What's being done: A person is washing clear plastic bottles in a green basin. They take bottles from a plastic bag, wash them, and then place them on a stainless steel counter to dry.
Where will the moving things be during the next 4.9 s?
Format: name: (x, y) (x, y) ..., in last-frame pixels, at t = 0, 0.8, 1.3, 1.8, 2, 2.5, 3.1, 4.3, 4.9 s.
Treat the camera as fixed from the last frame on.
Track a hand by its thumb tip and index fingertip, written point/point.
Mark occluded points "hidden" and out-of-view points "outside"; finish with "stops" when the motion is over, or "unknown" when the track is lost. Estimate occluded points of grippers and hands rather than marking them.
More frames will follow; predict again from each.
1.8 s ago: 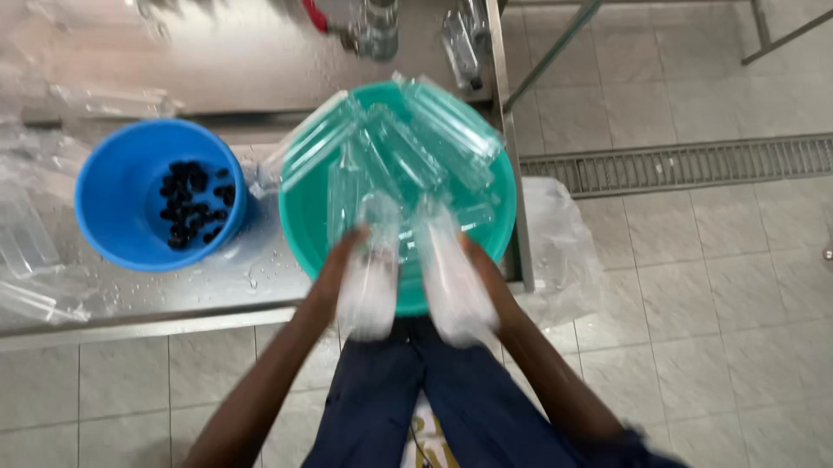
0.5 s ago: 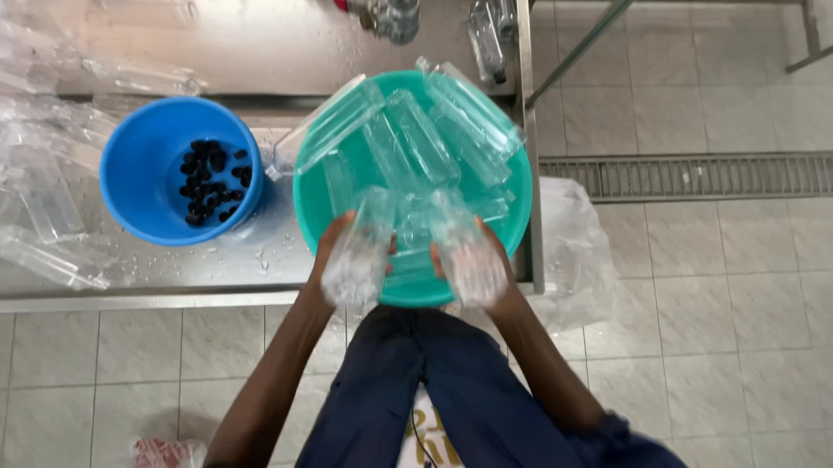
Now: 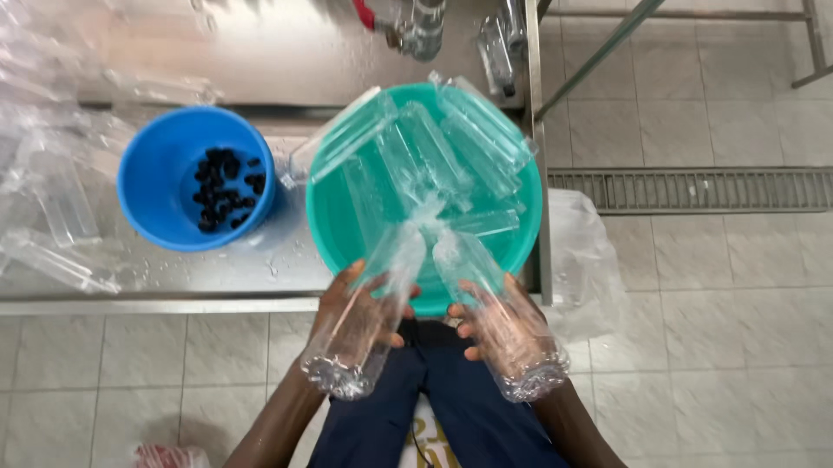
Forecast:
clear plastic bottle: (368, 312) (370, 300) (276, 292) (23, 146) hidden hidden hidden hidden hidden
clear plastic bottle: (496, 315) (488, 291) (340, 285) (41, 114) hidden hidden hidden hidden hidden
clear plastic bottle: hidden hidden (421, 275) (421, 275) (421, 275) (421, 275) (421, 275) (425, 305) (421, 281)
clear plastic bottle: (479, 224) (479, 224) (479, 224) (479, 224) (479, 224) (479, 224) (479, 224) (506, 264) (461, 279)
left hand: (362, 266)/(397, 282) (358, 271)/(410, 285) (248, 282)/(266, 270) outside/(0, 158) (52, 193)/(83, 184) (202, 250)/(213, 239) (243, 294)/(245, 282) (396, 277)/(429, 297) (437, 242)/(398, 252)
right hand: (509, 283)/(460, 293) (489, 279)/(440, 277) (339, 278)/(343, 260) (44, 113)/(101, 99) (199, 188)/(195, 184) (526, 215)/(513, 199) (496, 201)/(501, 186) (483, 266)/(503, 250) (421, 249)/(452, 254)

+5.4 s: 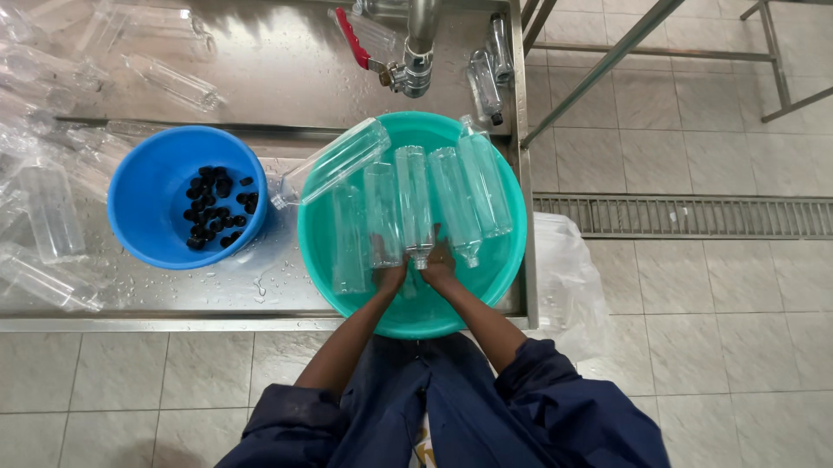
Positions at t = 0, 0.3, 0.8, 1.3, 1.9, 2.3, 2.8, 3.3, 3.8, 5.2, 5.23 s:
left hand: (412, 251)/(382, 236) (420, 256)/(379, 207) (412, 231)/(400, 215) (403, 251)/(381, 207) (418, 231)/(383, 205) (421, 230)/(386, 206) (421, 235)/(380, 209) (421, 237)/(380, 204) (417, 241)/(378, 205) (424, 236)/(379, 208) (425, 236)/(378, 207)
right hand: (417, 267)/(429, 237) (417, 244)/(438, 203) (411, 244)/(432, 203) (418, 225)/(431, 196) (419, 223)/(426, 201) (422, 229)/(414, 211) (418, 217)/(441, 204) (415, 233)/(432, 216) (405, 242)/(409, 218) (414, 226)/(444, 219) (414, 225)/(444, 216)

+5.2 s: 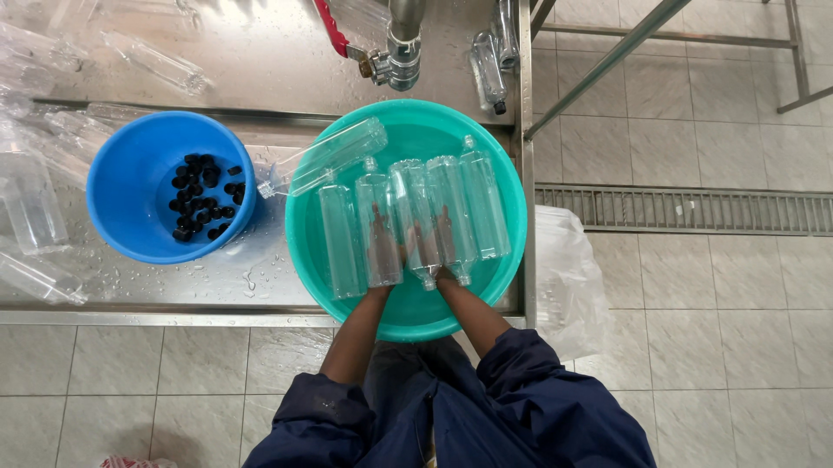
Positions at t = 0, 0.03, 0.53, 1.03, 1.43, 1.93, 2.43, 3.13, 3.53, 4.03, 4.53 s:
clear plastic bottle: hidden hidden hidden hidden (404, 278) (391, 272) (375, 280) (345, 285) (347, 269) (332, 275) (311, 294)
clear plastic bottle: hidden hidden hidden hidden (439, 278) (438, 295) (428, 285) (468, 288) (460, 267) (445, 284) (425, 309)
left hand: (420, 232)/(372, 202) (421, 231)/(372, 201) (418, 229)/(385, 201) (423, 217)/(371, 197) (436, 243)/(396, 239) (398, 253)/(375, 253) (361, 255)/(387, 257) (345, 247)/(376, 267) (338, 249)/(380, 258) (317, 242)/(365, 263) (296, 267)/(358, 282)
right hand: (409, 220)/(441, 213) (410, 220)/(442, 210) (416, 204)/(448, 195) (407, 215)/(419, 205) (429, 268)/(424, 243) (445, 268)/(450, 269) (452, 254)/(415, 269) (478, 252)/(437, 279) (472, 250)/(429, 258) (465, 253)/(419, 269) (446, 291)/(395, 292)

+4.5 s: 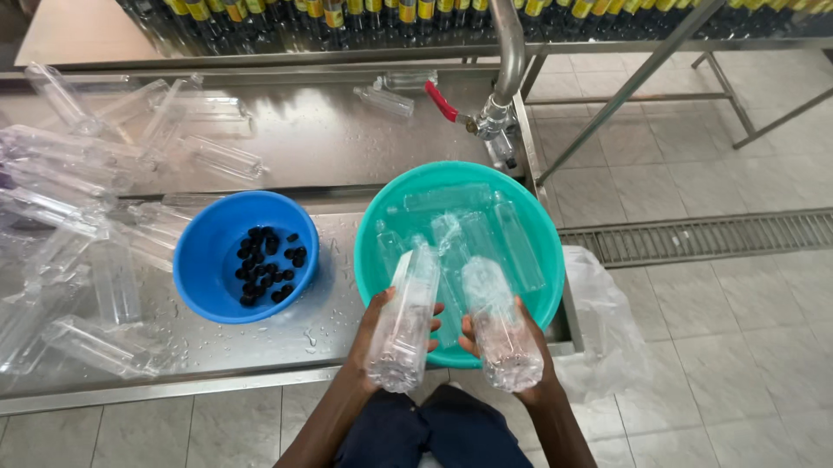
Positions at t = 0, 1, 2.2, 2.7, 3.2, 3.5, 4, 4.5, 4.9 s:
clear plastic bottle: (405, 319) (435, 323) (330, 299) (136, 227) hidden hidden hidden hidden hidden
clear plastic bottle: (500, 322) (477, 319) (394, 261) (159, 182) hidden hidden hidden hidden hidden
clear plastic bottle: (392, 254) (392, 254) (392, 254) (392, 254) (392, 254) (392, 254) (408, 238) (415, 242) (426, 241)
clear plastic bottle: (429, 261) (429, 261) (429, 261) (429, 261) (429, 261) (429, 261) (439, 253) (444, 251) hidden
left hand: (394, 294)/(439, 305) (410, 322)/(454, 301) (306, 301)/(358, 266) (108, 237)/(140, 192) (119, 195)/(106, 212) (391, 242)/(377, 220) (424, 258)/(393, 227) (431, 251)/(398, 230) (447, 255)/(409, 229)
right hand: (517, 303)/(468, 314) (496, 296)/(488, 285) (420, 272)/(428, 275) (407, 283)/(446, 258) (413, 281)/(450, 263) (413, 282)/(449, 264) (416, 263)/(453, 247) (430, 250)/(466, 234) (438, 264)/(456, 245)

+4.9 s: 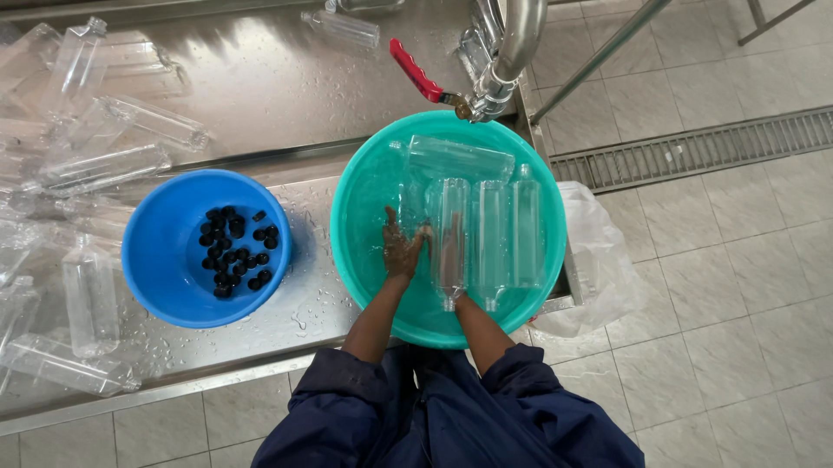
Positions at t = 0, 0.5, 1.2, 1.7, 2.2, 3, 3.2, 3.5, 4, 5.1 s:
right hand: (423, 237)/(443, 213) (435, 232)/(458, 207) (436, 227)/(448, 205) (439, 228)/(455, 208) (434, 227)/(440, 207) (439, 227)/(446, 208) (440, 226)/(448, 208) (445, 227)/(455, 213) (511, 263)/(522, 254) (440, 226)/(443, 229)

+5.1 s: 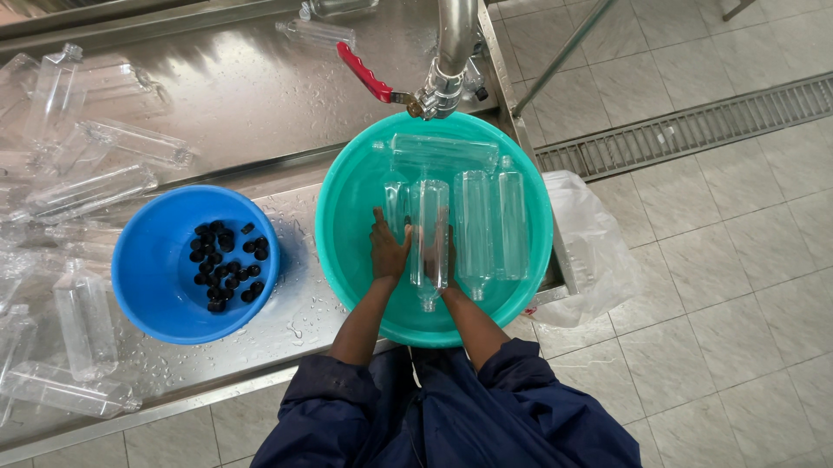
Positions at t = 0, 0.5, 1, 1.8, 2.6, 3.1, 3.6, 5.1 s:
clear plastic bottle: (396, 212) (396, 213) (398, 212) (381, 265) (368, 255) (353, 248) (355, 297) (408, 298)
clear plastic bottle: hidden hidden hidden (422, 268) (420, 250) (429, 246) (458, 287) (459, 297)
left hand: (414, 226)/(375, 205) (416, 226)/(374, 204) (416, 224)/(375, 203) (388, 253)/(374, 251) (363, 240)/(386, 254) (347, 249)/(372, 262) (351, 274)/(377, 283) (386, 301)/(430, 284)
right hand: (427, 225)/(431, 228) (433, 220)/(442, 216) (415, 227)/(438, 217) (431, 247)/(431, 242) (436, 236)/(410, 249) (450, 244)/(413, 269) (468, 248)/(427, 282) (476, 302)/(464, 271)

